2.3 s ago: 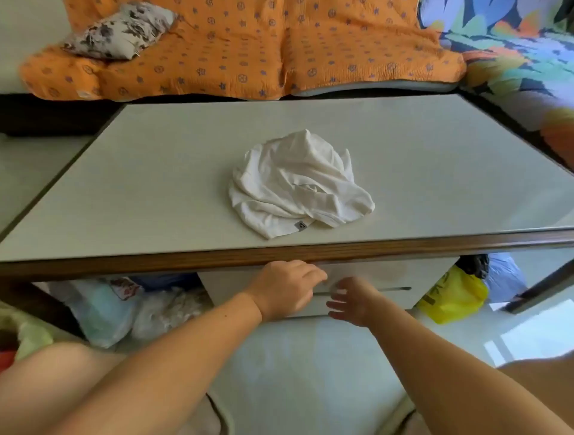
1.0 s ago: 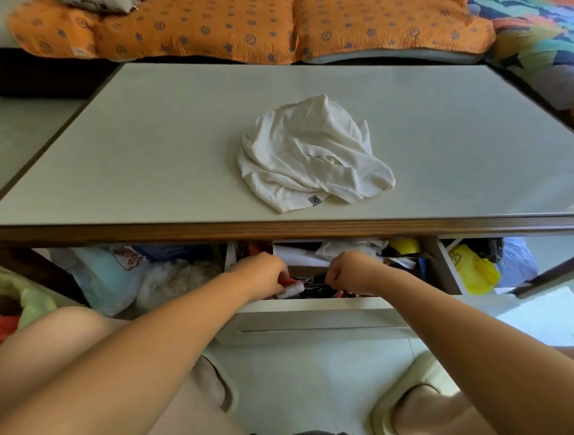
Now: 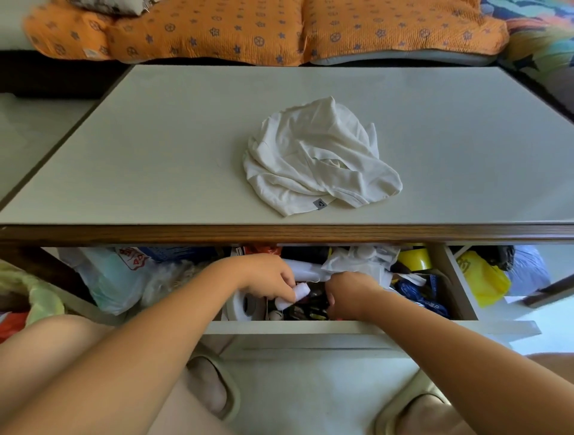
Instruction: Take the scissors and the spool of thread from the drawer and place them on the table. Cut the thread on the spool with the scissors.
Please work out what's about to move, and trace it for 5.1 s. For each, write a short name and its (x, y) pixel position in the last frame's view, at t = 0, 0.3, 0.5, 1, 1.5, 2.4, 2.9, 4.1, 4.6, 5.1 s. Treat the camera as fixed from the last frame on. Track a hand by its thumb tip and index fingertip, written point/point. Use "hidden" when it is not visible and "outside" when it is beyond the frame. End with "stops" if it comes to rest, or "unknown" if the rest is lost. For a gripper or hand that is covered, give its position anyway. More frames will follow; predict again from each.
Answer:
white thread spool: (294, 295) (293, 224) (274, 147) (258, 132) (315, 145) (316, 146) (313, 144) (274, 147) (283, 146) (271, 147)
black-handled scissors: (318, 300) (319, 271) (329, 234) (301, 179) (310, 165) stops
sewing needle: hidden hidden hidden (251, 107) (320, 127) (340, 144) (361, 127) hidden hidden hidden
left hand: (299, 293)/(295, 300) (294, 227)/(300, 224) (273, 147)/(286, 155) (261, 131)/(270, 139) (318, 152)/(317, 147) (322, 154)/(319, 144) (323, 145)/(315, 144) (286, 127)/(284, 131) (298, 129)/(301, 133) (287, 126)/(283, 129)
right hand: (332, 305)/(336, 301) (336, 269)/(340, 271) (352, 225)/(354, 231) (325, 165)/(329, 170) (338, 143)/(319, 138) (352, 140)/(347, 146) (365, 132)/(357, 135) (380, 143)/(375, 144) (354, 123)/(343, 110) (353, 140)/(344, 148)

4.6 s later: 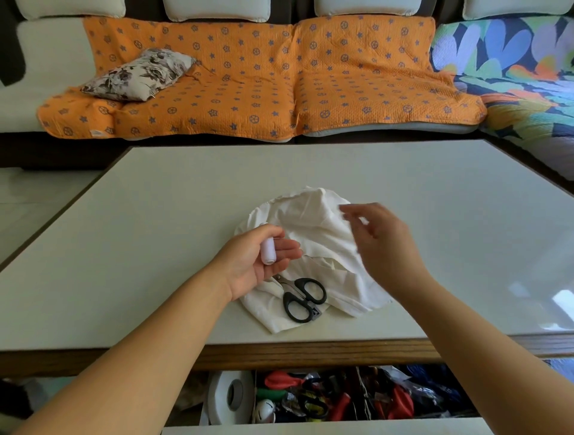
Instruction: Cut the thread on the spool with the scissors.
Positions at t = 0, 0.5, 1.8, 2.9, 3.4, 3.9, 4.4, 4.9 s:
white thread spool: (268, 249) (255, 249) (269, 250) (247, 253) (265, 256) (268, 243) (260, 248) (255, 242)
black-handled scissors: (297, 292) (297, 292) (297, 292) (297, 292) (297, 292) (297, 292) (293, 293) (307, 286)
left hand: (285, 229)/(288, 235) (273, 225)/(268, 230) (291, 226)/(291, 228) (265, 227)/(262, 227) (284, 225)/(287, 229) (288, 227)/(288, 232) (273, 231)/(278, 228) (266, 227)/(270, 223)
right hand: (346, 225)/(333, 209) (346, 237)/(338, 246) (297, 259)/(281, 241) (343, 245)/(329, 250) (291, 263)/(277, 241) (304, 249)/(296, 256) (302, 273)/(310, 272) (310, 291)/(332, 298)

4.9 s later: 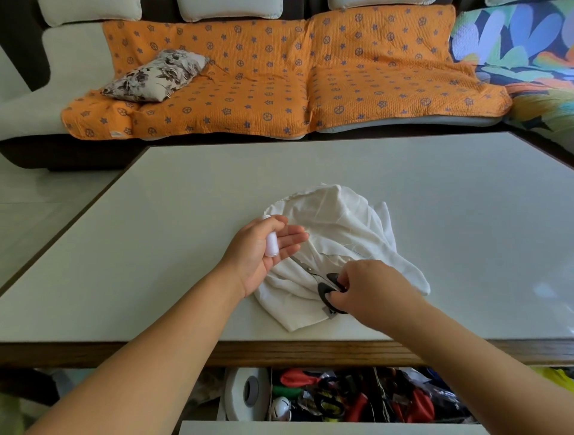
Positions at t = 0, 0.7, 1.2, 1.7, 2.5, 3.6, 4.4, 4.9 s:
white thread spool: (271, 239) (269, 234) (268, 234) (269, 236) (256, 234) (264, 236) (246, 242) (244, 243)
black-handled scissors: (325, 284) (318, 272) (311, 271) (309, 272) (326, 273) (310, 283) (310, 283) (304, 272)
left hand: (282, 224)/(285, 220) (280, 211)/(283, 213) (277, 211)/(280, 214) (278, 212)/(281, 217) (262, 210)/(264, 213) (282, 219)/(282, 220) (248, 229)/(265, 225) (249, 219)/(260, 221)
right hand: (327, 289)/(349, 296) (311, 273)/(318, 295) (305, 272)/(309, 295) (301, 275)/(308, 295) (326, 282)/(337, 284) (326, 233)/(318, 236) (350, 219)/(338, 209) (311, 284)/(307, 262)

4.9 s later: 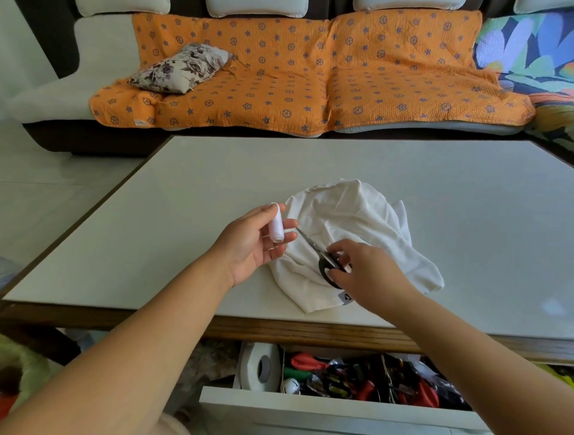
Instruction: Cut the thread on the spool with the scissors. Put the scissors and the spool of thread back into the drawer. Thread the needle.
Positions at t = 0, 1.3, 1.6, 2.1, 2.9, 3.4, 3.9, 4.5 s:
white drawer: (354, 411) (354, 411) (354, 411) (354, 411) outside (369, 383) stops
white thread spool: (275, 223) (310, 369) (309, 404) outside outside outside hidden hidden
black-handled scissors: (325, 258) (350, 412) (332, 427) (349, 433) (349, 433) hidden hidden hidden
sewing needle: hidden hidden hidden hidden hidden hidden (406, 231) (380, 232)
left hand: (275, 205)/(286, 208) (322, 358)/(327, 357) (321, 404)/(328, 396) (329, 430)/(334, 405) (336, 338)/(345, 343) (345, 257)/(353, 255) (358, 227)/(364, 226) (354, 230)/(359, 226)
right hand: (329, 270)/(326, 250) (366, 414)/(341, 396) outside/(335, 412) (370, 411)/(364, 418) outside/(371, 426) (380, 289)/(380, 296) (413, 229)/(410, 233) (387, 229)/(380, 230)

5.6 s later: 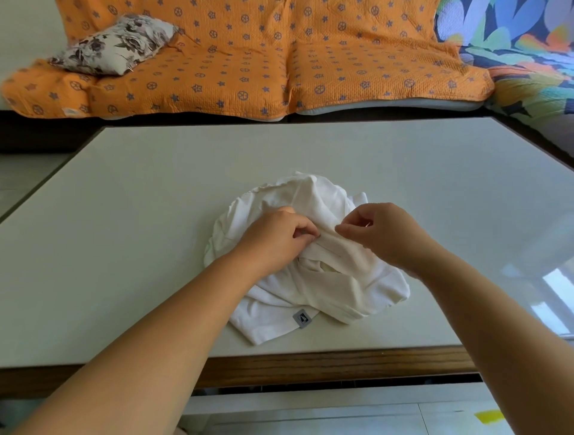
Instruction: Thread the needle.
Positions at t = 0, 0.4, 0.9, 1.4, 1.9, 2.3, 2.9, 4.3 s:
sewing needle: (334, 229) (359, 224) (355, 218) (330, 231) (346, 177) (383, 170) (452, 157) hidden
length of white thread: (324, 234) (329, 239) (332, 245) (328, 233) (350, 216) (339, 224) (337, 193) (325, 207)
left hand: (315, 233)/(319, 234) (325, 235)/(321, 240) (325, 246)/(326, 248) (324, 224)/(326, 208) (346, 226)/(351, 227) (332, 226)/(338, 232) (269, 206)/(275, 218) (257, 209)/(263, 222)
right hand: (335, 230)/(342, 238) (363, 225)/(376, 251) (360, 217)/(365, 220) (333, 224)/(331, 230) (347, 191)/(338, 195) (385, 173)/(382, 175) (447, 169)/(444, 168) (419, 191)/(411, 196)

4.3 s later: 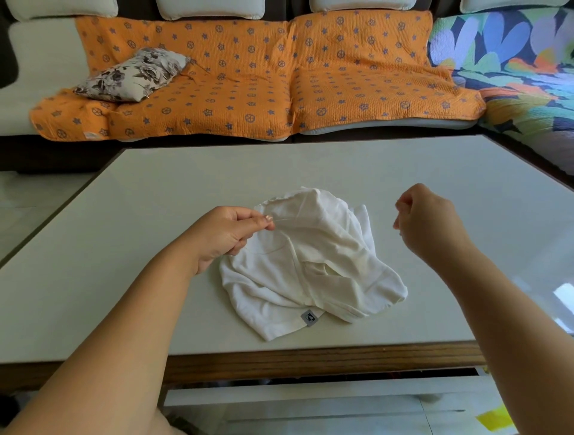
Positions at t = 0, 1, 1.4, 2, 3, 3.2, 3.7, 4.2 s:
sewing needle: hidden hidden (336, 212) (329, 227) (361, 189) (359, 194) (353, 213) (355, 210)
length of white thread: (327, 216) (313, 222) (307, 216) (328, 234) (335, 228) (333, 227) (321, 221) (320, 224)
left hand: (268, 218)/(273, 230) (262, 227)/(264, 238) (271, 208)/(266, 185) (327, 230)/(333, 221) (311, 227)/(322, 224) (312, 221)/(319, 222) (295, 213)/(304, 217) (293, 213)/(300, 215)
right hand: (410, 201)/(404, 206) (380, 204)/(373, 210) (341, 213)/(341, 219) (331, 230)/(328, 234) (360, 193)/(344, 210) (357, 198)/(341, 213) (352, 219)/(342, 234) (355, 214)/(350, 241)

